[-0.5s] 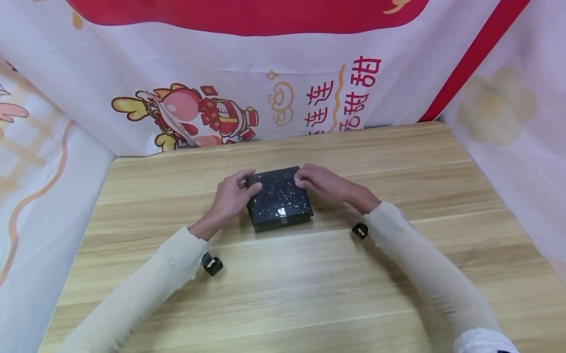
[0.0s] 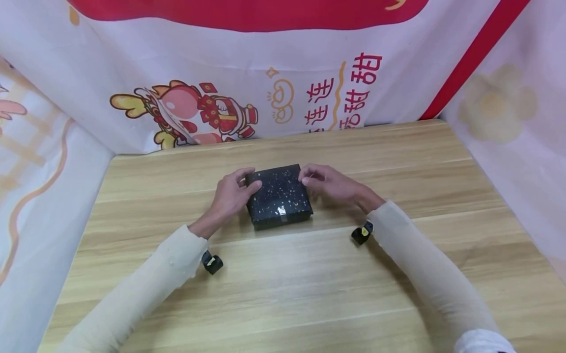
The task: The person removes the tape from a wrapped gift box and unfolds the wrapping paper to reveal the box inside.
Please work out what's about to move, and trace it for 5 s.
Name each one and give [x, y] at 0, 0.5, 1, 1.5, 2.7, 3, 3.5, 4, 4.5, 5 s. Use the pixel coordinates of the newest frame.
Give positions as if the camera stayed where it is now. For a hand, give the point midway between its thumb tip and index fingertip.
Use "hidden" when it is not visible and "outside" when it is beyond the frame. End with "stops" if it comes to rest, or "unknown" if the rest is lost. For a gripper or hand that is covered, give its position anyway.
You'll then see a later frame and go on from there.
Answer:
right hand: [298, 181] [294, 184] [298, 186] [298, 188] [302, 189] [304, 189] [307, 190] [314, 190] [317, 189] [307, 181]

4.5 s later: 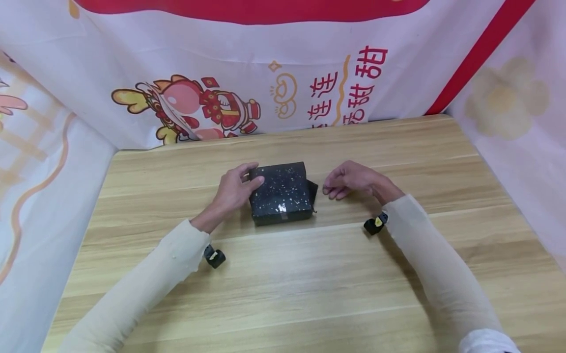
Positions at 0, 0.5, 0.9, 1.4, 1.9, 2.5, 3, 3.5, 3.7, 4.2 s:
gift box wrapped in black speckled paper: [280, 193] [281, 193] [279, 190] [282, 199] [285, 204] [288, 200] stops
left hand: [256, 170] [256, 170] [254, 176] [268, 179] [277, 187] stops
right hand: [320, 185] [310, 177] [303, 182] [301, 182] [298, 180] [304, 173] [305, 179] [303, 189] stops

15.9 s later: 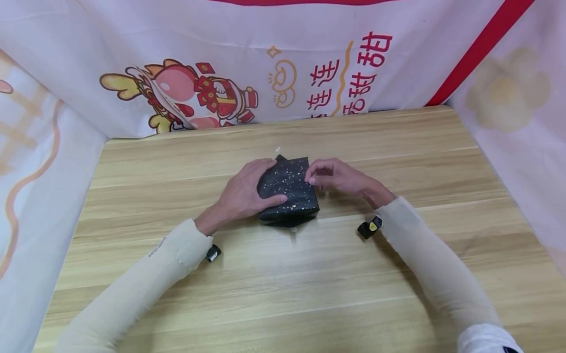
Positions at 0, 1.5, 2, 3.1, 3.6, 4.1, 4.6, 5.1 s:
right hand: [304, 181] [309, 178] [310, 182] [313, 183] [315, 184] [317, 185] stops

